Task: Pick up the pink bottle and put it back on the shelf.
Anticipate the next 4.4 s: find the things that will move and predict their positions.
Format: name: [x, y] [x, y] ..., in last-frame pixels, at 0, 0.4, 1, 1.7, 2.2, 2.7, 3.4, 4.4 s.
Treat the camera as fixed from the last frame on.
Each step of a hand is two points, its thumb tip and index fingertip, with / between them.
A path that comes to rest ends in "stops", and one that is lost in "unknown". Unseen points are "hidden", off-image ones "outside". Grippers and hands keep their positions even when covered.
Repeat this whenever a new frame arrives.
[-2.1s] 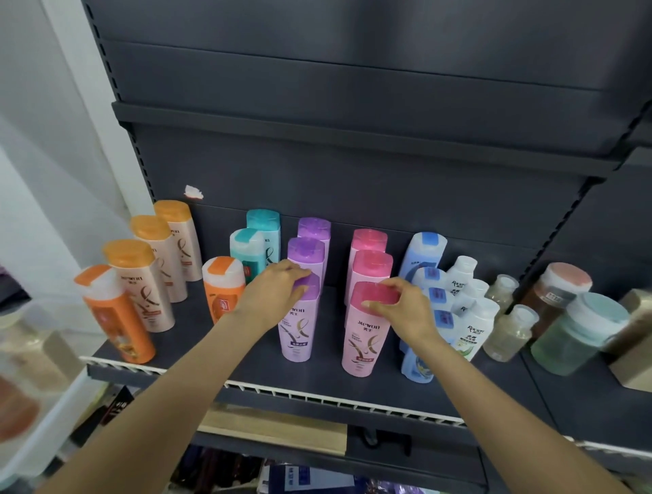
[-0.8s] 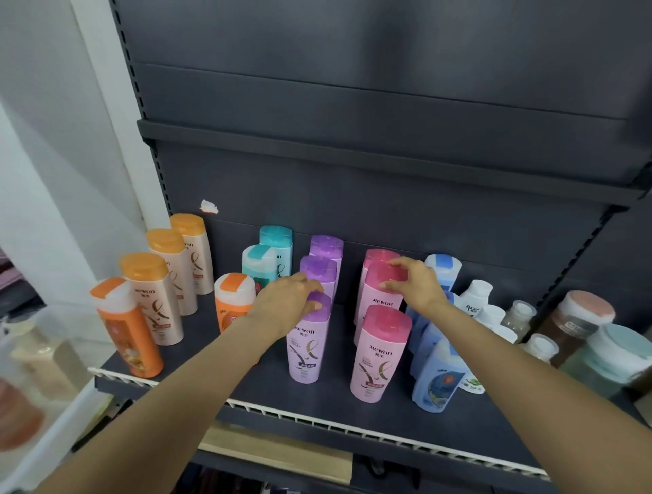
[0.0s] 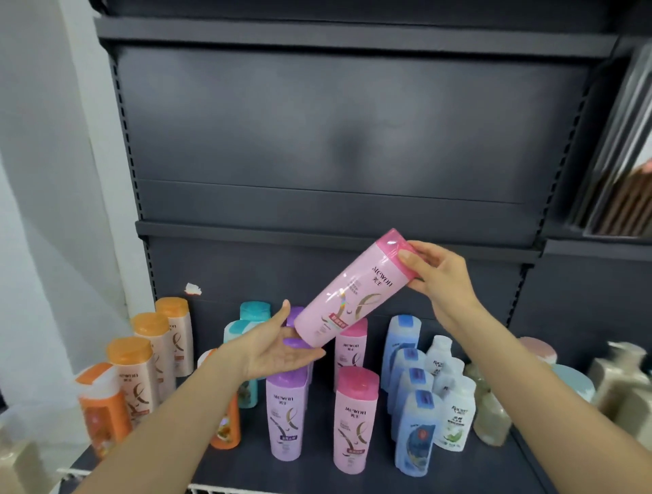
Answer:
pink shampoo bottle: [354, 290] [347, 284] [354, 272] [347, 269] [346, 280] [347, 282] [350, 292] [353, 362]
left hand: [293, 302]/[314, 334] [293, 299]/[301, 314] [292, 310]/[293, 291] [318, 336]/[306, 288] [302, 328]/[297, 279] [310, 321]/[306, 292] [296, 332]/[297, 312] [299, 349]/[299, 327]
right hand: [400, 254]/[401, 244] [402, 256]/[406, 248] [394, 256]/[387, 245] [379, 252]/[382, 231] [384, 247]/[380, 261] [393, 256]/[386, 249] [365, 263]/[368, 249] [354, 358]/[358, 341]

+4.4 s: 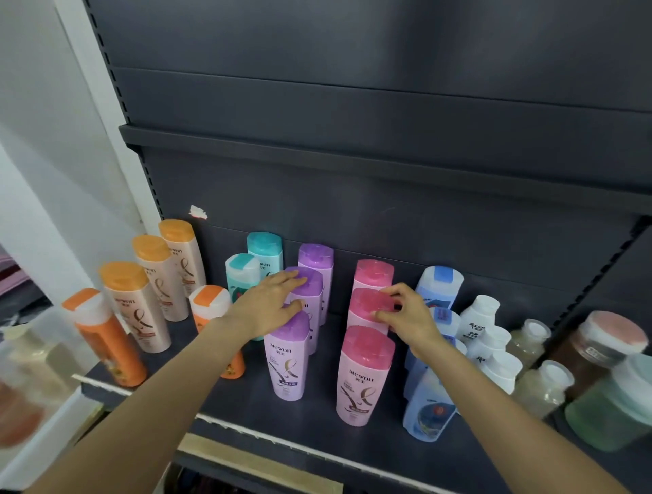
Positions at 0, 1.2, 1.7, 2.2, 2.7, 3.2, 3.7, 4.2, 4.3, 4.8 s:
pink shampoo bottle: [371, 284] [368, 287] [390, 226] [395, 196] [399, 193] [401, 190] [402, 194] [396, 203] [391, 206] [386, 226]
left hand: [302, 299]/[307, 272] [311, 282]/[315, 266] [327, 254]/[327, 248] [338, 214]/[344, 230] [336, 219]/[324, 186] [344, 225]/[331, 153] [323, 188]/[333, 206] [329, 205]/[335, 217] [324, 206]/[332, 225] [326, 271]/[318, 250]
right hand: [369, 316]/[377, 296] [368, 282]/[374, 258] [407, 197]/[420, 171] [468, 158]/[479, 131] [490, 181]/[487, 162] [480, 195]/[465, 189] [468, 183]/[465, 168] [461, 186]/[453, 183] [457, 189]/[451, 185] [398, 209]/[412, 173]

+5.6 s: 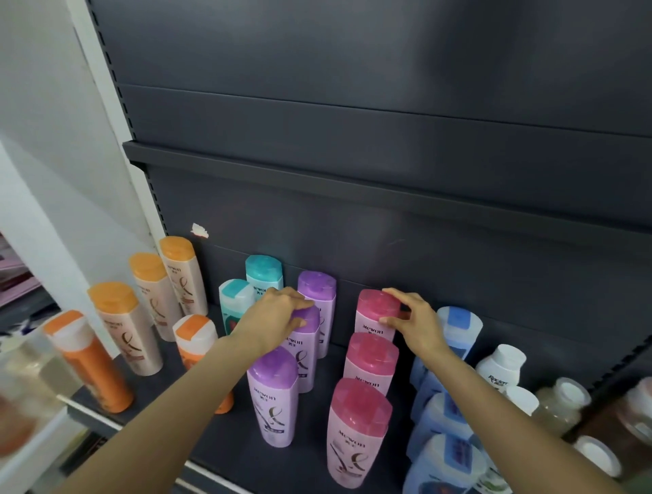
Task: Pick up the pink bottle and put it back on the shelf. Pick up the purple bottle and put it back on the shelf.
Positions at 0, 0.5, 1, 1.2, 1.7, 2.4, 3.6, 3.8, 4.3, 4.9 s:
purple shampoo bottle: [321, 305] [321, 305] [322, 311] [322, 309] [307, 254] [296, 194] [305, 205] [304, 204] [315, 217] [316, 244]
left hand: [305, 313]/[316, 291] [312, 309]/[315, 294] [320, 301]/[328, 271] [320, 298]/[327, 272] [304, 238]/[307, 203] [214, 164]/[214, 136] [190, 199]/[206, 147] [191, 192]/[204, 148] [226, 177]/[234, 166] [296, 205]/[294, 176]
right hand: [379, 322]/[382, 289] [377, 310]/[382, 284] [379, 313]/[380, 289] [382, 312]/[381, 288] [343, 280]/[354, 254] [358, 213]/[350, 213] [371, 249]/[393, 204] [372, 243]/[393, 202] [371, 226]/[356, 246] [370, 287]/[379, 272]

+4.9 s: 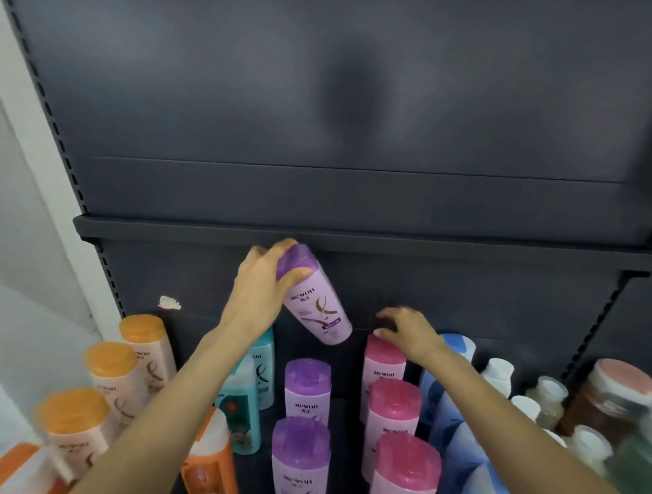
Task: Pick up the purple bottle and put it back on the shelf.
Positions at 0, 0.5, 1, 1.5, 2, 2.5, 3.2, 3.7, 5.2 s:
purple shampoo bottle: [314, 296] [322, 344] [325, 360] [323, 356] [321, 362] stops
purple shampoo bottle: [307, 404] [307, 404] [307, 404] [307, 404] [310, 403] [313, 370] [311, 329] [317, 340] [309, 328]
left hand: [306, 264]/[295, 235] [334, 325]/[332, 299] [331, 347]/[329, 321] [319, 336]/[323, 321] [318, 394]/[322, 354] [315, 354]/[315, 309] [232, 331]/[205, 249] [182, 384]/[154, 279] [209, 307]/[194, 287]
right hand: [374, 330]/[376, 313] [372, 348]/[371, 329] [373, 348]/[371, 329] [375, 345]/[371, 323] [377, 401]/[374, 373] [376, 387]/[371, 358] [416, 341]/[377, 347] [436, 335]/[417, 319] [399, 319]/[391, 361]

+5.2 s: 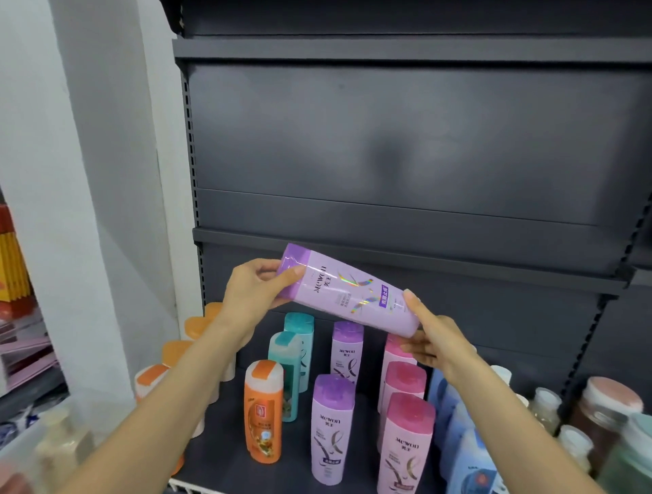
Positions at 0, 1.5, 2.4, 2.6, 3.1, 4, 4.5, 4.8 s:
purple shampoo bottle: [349, 291] [347, 383] stops
purple shampoo bottle: [331, 431] [331, 431] [329, 430] [324, 433] [316, 370] [320, 346] [316, 345] [313, 345]
left hand: [298, 270]/[287, 262] [352, 364]/[356, 343] [344, 413]/[343, 373] [339, 413]/[339, 378] [303, 357]/[288, 318] [211, 378]/[205, 307] [199, 370]/[192, 306] [200, 341]/[200, 317]
right hand: [404, 294]/[398, 324] [396, 376]/[393, 357] [400, 414]/[395, 383] [401, 415]/[395, 384] [371, 399]/[374, 380] [393, 388]/[389, 353] [396, 385]/[383, 358] [375, 397]/[367, 386]

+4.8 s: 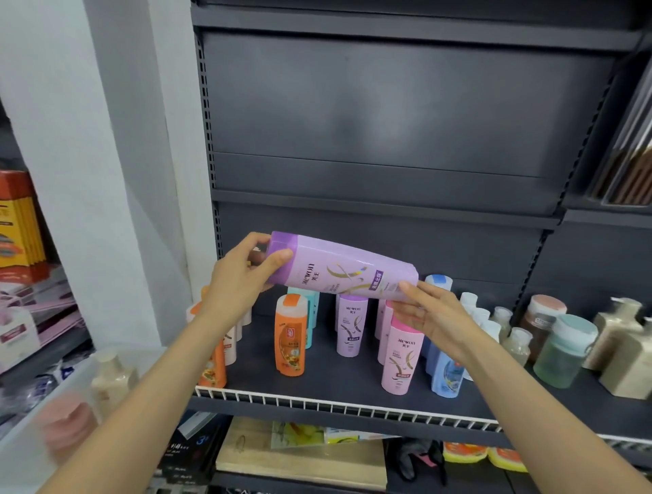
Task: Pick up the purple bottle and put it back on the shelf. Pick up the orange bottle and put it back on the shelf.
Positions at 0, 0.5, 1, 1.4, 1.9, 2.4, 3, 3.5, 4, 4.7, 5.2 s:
purple shampoo bottle: [342, 268] [337, 276] [350, 329] [353, 347] stops
orange bottle with white cap: [290, 336] [290, 336] [290, 336] [290, 336] [290, 336] [292, 335] [283, 329] [281, 288] [305, 273] [307, 277] [302, 282]
left hand: [285, 249]/[276, 238] [320, 257]/[305, 229] [357, 306]/[353, 279] [361, 325]/[365, 302] [356, 322]/[360, 295] [292, 321]/[299, 288] [275, 309]/[276, 286] [246, 275]/[242, 246] [252, 259]/[238, 229] [251, 295]/[239, 241] [255, 271]/[237, 239]
right hand: [399, 284]/[390, 283] [390, 287]/[389, 289] [400, 320]/[396, 303] [404, 318]/[395, 309] [400, 319]/[394, 308] [350, 317]/[345, 296] [345, 311]/[343, 292] [328, 293]/[319, 308] [357, 285]/[349, 288] [365, 303]/[365, 267] [356, 290]/[345, 295]

